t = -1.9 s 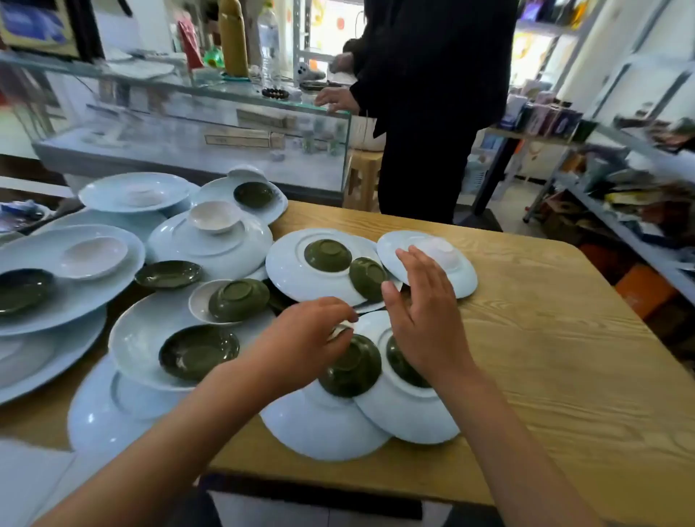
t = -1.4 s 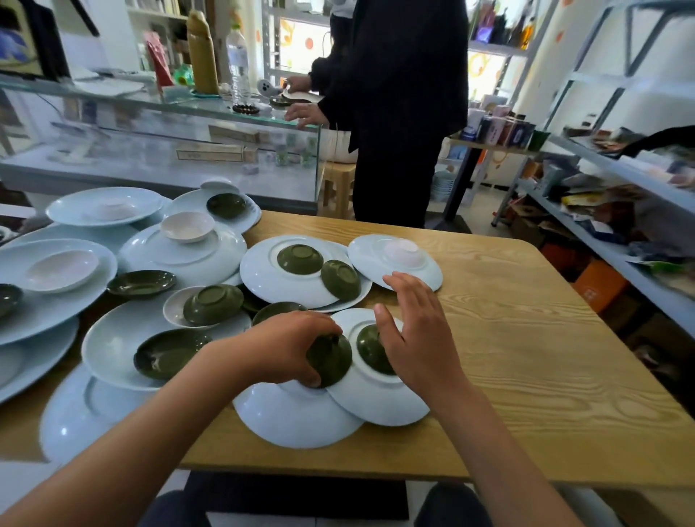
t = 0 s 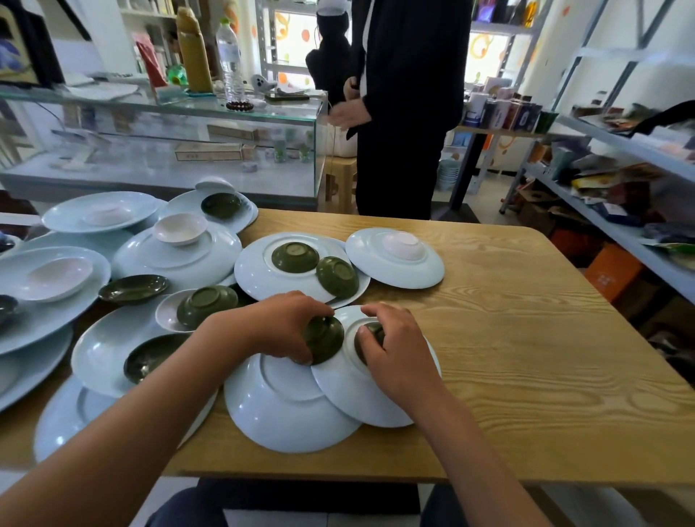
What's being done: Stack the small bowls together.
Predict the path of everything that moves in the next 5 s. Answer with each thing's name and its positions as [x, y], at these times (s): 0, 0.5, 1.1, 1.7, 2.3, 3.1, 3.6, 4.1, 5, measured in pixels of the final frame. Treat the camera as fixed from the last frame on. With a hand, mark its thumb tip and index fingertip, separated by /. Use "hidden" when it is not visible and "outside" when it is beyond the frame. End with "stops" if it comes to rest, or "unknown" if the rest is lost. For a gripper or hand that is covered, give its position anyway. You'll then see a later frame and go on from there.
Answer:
small dark green bowl: [320, 338] [339, 290] [427, 286] [492, 326] [492, 330] [492, 330] [492, 330] hidden hidden
small dark green bowl: [370, 340] [370, 340] [370, 340] [397, 349] [393, 341] [493, 307] [518, 311] [499, 328] [500, 328]
left hand: [312, 359]/[336, 310] [344, 321]/[342, 260] [407, 315]/[407, 257] [413, 370]/[406, 321] [408, 357]/[395, 327] [507, 305]/[487, 289] [477, 313]/[469, 287] [398, 295]/[399, 266] [361, 283]/[358, 260]
right hand: [363, 326]/[361, 302] [366, 306]/[359, 295] [433, 302]/[426, 288] [493, 347]/[484, 336] [493, 348]/[494, 333] [499, 343]/[498, 325] [531, 339]/[531, 329] [508, 347]/[509, 332] [433, 314]/[427, 301]

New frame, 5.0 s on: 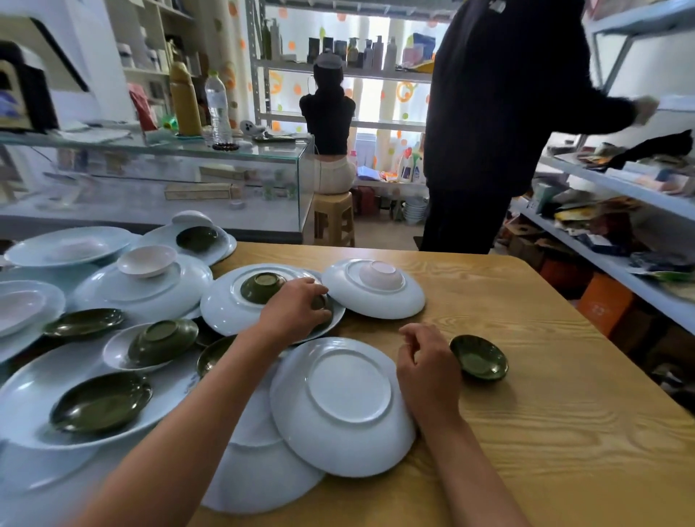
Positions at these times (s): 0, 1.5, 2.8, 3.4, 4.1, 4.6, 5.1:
small dark green bowl: [318, 308] [413, 310] [481, 356] [481, 357] [481, 357] [481, 357] hidden
small dark green bowl: [215, 356] [215, 356] [215, 356] [240, 347] [382, 327] [452, 339] [479, 353]
left hand: [332, 313]/[329, 289] [413, 297]/[417, 291] [300, 347]/[304, 307] [235, 372]/[256, 359] [370, 368]/[392, 351] [385, 378]/[424, 343] [372, 378]/[410, 337]
right hand: [408, 344]/[400, 331] [411, 337]/[408, 326] [448, 377]/[448, 343] [410, 384]/[405, 354] [400, 368]/[403, 336] [458, 361]/[458, 348] [473, 377]/[491, 349]

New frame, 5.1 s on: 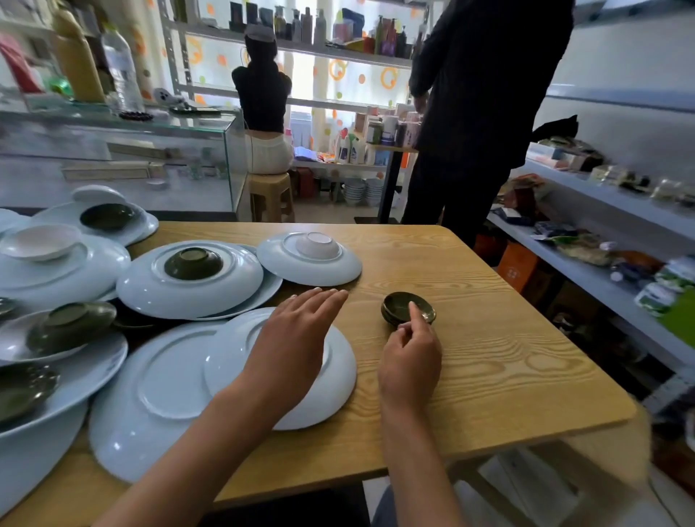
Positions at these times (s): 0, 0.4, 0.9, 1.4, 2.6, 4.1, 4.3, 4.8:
small dark green bowl: [20, 393] [20, 393] [35, 381] [20, 383] [372, 292] [410, 303] stops
small dark green bowl: [71, 326] [71, 326] [71, 326] [71, 326] [71, 326] [88, 316] [88, 315] [91, 284]
left hand: [307, 337]/[342, 294] [211, 362]/[235, 310] [38, 412]/[38, 392] [30, 383]/[25, 411] [341, 324]/[346, 301] [117, 323]/[64, 300] [110, 326]/[65, 308] [123, 300]/[78, 274]
right hand: [402, 327]/[416, 301] [341, 331]/[338, 294] [144, 379]/[131, 337] [123, 389]/[117, 356] [390, 313]/[392, 296] [162, 341]/[160, 293] [154, 340]/[151, 298] [150, 336]/[148, 299]

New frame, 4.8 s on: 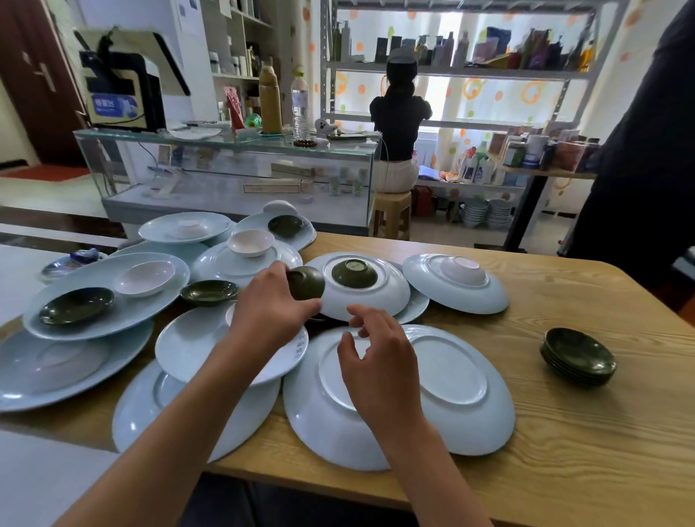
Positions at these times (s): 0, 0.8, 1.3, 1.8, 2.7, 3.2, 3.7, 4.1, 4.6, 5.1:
small dark green bowl: [303, 284] [475, 310] [572, 346] [596, 353] [596, 353] [596, 353] [596, 353] hidden hidden hidden
small dark green bowl: [354, 273] [354, 273] [354, 273] [354, 273] [380, 263] [495, 310] [560, 332] [601, 351] [593, 350] [593, 350]
left hand: [322, 300]/[292, 274] [472, 304]/[457, 309] [477, 333]/[471, 309] [405, 293]/[406, 269] [390, 273]/[375, 245] [479, 283]/[489, 290] [542, 304]/[542, 313] [553, 374]/[557, 332] [471, 343]/[476, 316] [318, 325]/[317, 330]
right hand: [343, 335]/[346, 303] [494, 335]/[485, 320] [586, 364]/[583, 350] [533, 370]/[537, 341] [505, 371]/[500, 344] [498, 364]/[513, 335] [564, 365]/[560, 345] [599, 367]/[603, 347] [542, 356]/[545, 329] [392, 324]/[387, 295]

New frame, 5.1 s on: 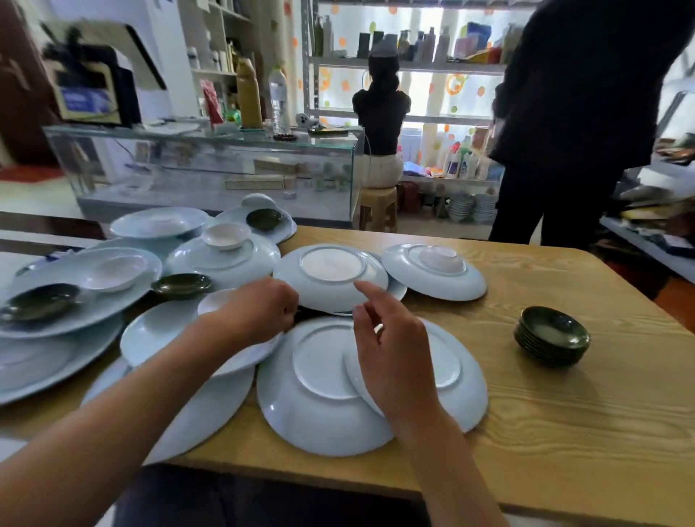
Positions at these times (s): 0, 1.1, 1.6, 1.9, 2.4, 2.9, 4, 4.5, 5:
small dark green bowl: hidden [372, 298] [540, 321] [555, 323] stops
small dark green bowl: [181, 285] [181, 285] [181, 285] [181, 285] [181, 285] [181, 285] [189, 281] [266, 269] [393, 279]
left hand: [291, 314]/[291, 319] [351, 302]/[364, 307] [483, 362]/[516, 340] [486, 368]/[518, 333] [418, 350]/[445, 312] [219, 301]/[236, 272] [157, 275]/[166, 271] [240, 272]/[245, 263] [370, 296]/[380, 283]
right hand: [360, 307]/[355, 278] [383, 311]/[380, 292] [555, 346]/[553, 335] [572, 346]/[577, 324] [476, 324]/[492, 287] [267, 314]/[271, 275] [207, 314]/[204, 289] [258, 295]/[272, 252] [391, 295]/[391, 282]

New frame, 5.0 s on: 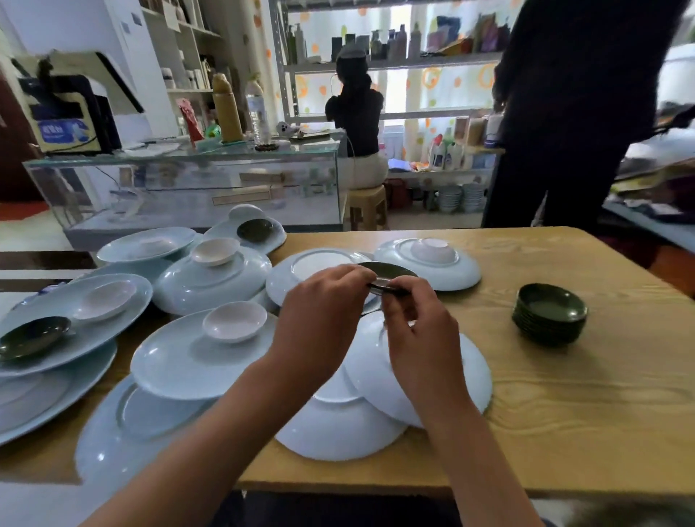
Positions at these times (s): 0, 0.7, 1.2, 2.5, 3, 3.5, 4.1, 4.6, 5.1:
small dark green bowl: [386, 276] [554, 299] [560, 304] [543, 305] [561, 325] stops
small white bowl: [245, 212] [245, 212] [245, 212] [245, 212] [245, 212] [245, 212] [252, 211] [243, 196] [294, 191]
left hand: [364, 296]/[373, 281] [468, 314]/[469, 289] [411, 300]/[415, 269] [424, 254]/[429, 237] [292, 217]/[292, 205] [228, 194]/[229, 177] [242, 220]/[249, 205] [227, 193]/[229, 183] [280, 192]/[278, 189]
right hand: [386, 292]/[384, 279] [557, 312]/[556, 294] [427, 299]/[433, 264] [523, 308]/[549, 274] [318, 233]/[327, 200] [267, 209]/[269, 187] [268, 217]/[273, 191] [274, 225]/[277, 198] [312, 205]/[309, 174]

